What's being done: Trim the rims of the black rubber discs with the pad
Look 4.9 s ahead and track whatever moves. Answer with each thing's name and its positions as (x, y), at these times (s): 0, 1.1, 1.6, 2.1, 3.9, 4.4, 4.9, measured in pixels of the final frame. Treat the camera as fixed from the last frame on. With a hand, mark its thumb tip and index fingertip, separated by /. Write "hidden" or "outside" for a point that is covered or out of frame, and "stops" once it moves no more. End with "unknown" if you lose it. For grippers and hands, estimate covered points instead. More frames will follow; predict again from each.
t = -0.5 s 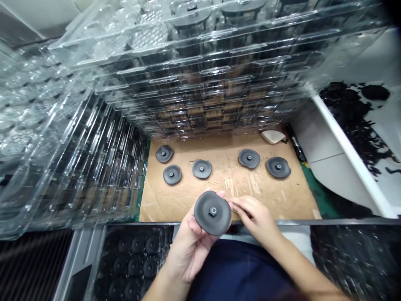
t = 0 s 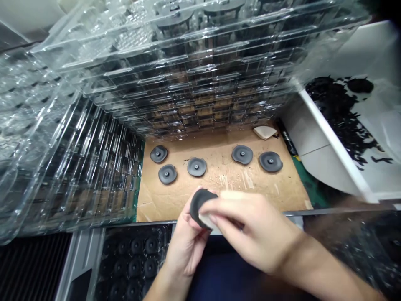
black rubber disc: (204, 208) (210, 221) hidden hidden (201, 221) (212, 227) (202, 223)
white wedge-shaped pad: (209, 221) hidden hidden (212, 198) (232, 195) (194, 208) (178, 209)
left hand: (210, 210)/(207, 189) (195, 223)/(208, 195) unknown
right hand: (204, 214)/(188, 217) (236, 197)/(226, 193) (237, 214)/(214, 219) (233, 203)/(212, 207) (233, 193)/(224, 192) (226, 212)/(204, 212) (212, 200)/(192, 204)

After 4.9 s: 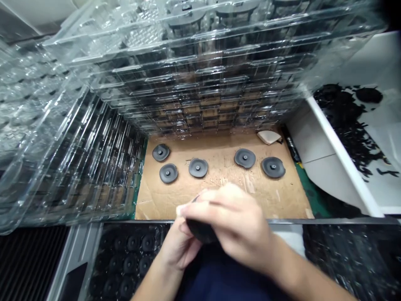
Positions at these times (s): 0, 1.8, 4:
black rubber disc: (203, 226) (200, 202) (205, 216)
white wedge-shaped pad: (181, 211) (207, 164) hidden
left hand: (205, 214)/(210, 196) (198, 191)/(217, 185) (206, 197)/(211, 186)
right hand: (215, 204)/(194, 206) (216, 161)/(202, 164) (209, 191)/(191, 191)

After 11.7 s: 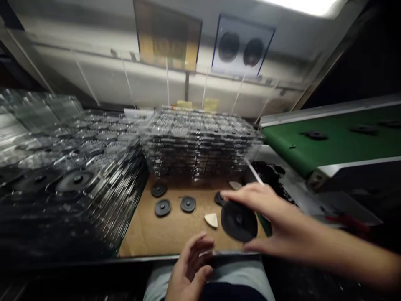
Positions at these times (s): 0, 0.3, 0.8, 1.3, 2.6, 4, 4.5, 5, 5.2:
black rubber disc: (239, 220) (213, 259) (190, 205) (190, 197) (198, 203) (208, 212) (211, 213) (215, 214) (213, 210)
white wedge-shaped pad: (211, 220) (211, 220) (212, 222) (200, 203) (204, 203) (213, 213) (218, 198) (213, 196) (219, 220)
left hand: (207, 269)/(204, 240) (205, 272)/(207, 239) (185, 206)/(186, 201) (190, 197)/(184, 193) (199, 205)/(192, 197) (215, 210)/(210, 203) unknown
right hand: (240, 246)/(221, 197) (206, 299)/(206, 235) (210, 225)/(211, 220) (201, 203)/(194, 198) (208, 206)/(200, 198) (216, 208)/(206, 205) (226, 204)/(216, 204) (221, 199)/(213, 198) (222, 217)/(215, 215)

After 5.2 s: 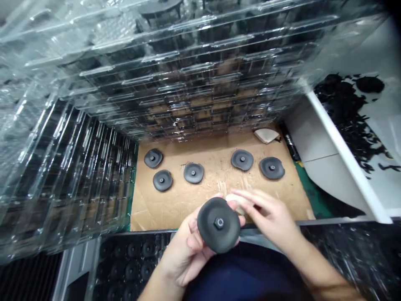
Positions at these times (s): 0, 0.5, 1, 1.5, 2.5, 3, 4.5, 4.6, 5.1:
black rubber disc: (219, 224) (216, 225) (213, 227) (211, 228) (209, 230) (213, 241) (220, 237) (217, 230) (211, 224)
white wedge-shaped pad: (236, 201) (224, 249) (212, 277) (239, 209) (207, 255) (225, 193) (198, 225) (217, 211) (247, 204)
right hand: (239, 200)/(229, 194) (214, 290)/outside outside (246, 207)/(232, 199) (224, 251)/(199, 243) (237, 199)/(216, 192) (236, 233)/(204, 234) (238, 217)/(213, 217) (241, 210)/(229, 196)

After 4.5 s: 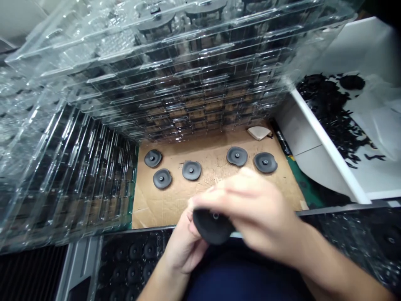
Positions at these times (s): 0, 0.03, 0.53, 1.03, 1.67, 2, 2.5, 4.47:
black rubber disc: (214, 220) (211, 214) (206, 209) (206, 212) (207, 216) (216, 219) (214, 224) (240, 266)
white wedge-shaped pad: (191, 203) (209, 194) (239, 191) (192, 219) (236, 189) (237, 192) (200, 201) (231, 189)
left hand: (213, 218)/(214, 200) (207, 218)/(211, 196) (202, 213)/(209, 190) unknown
right hand: (223, 207)/(197, 211) (227, 198)/(206, 200) (233, 198)/(223, 186) (213, 224)/(193, 214) (237, 192)/(226, 185) (242, 196)/(230, 192) (231, 219)/(204, 212) (233, 191)/(219, 190)

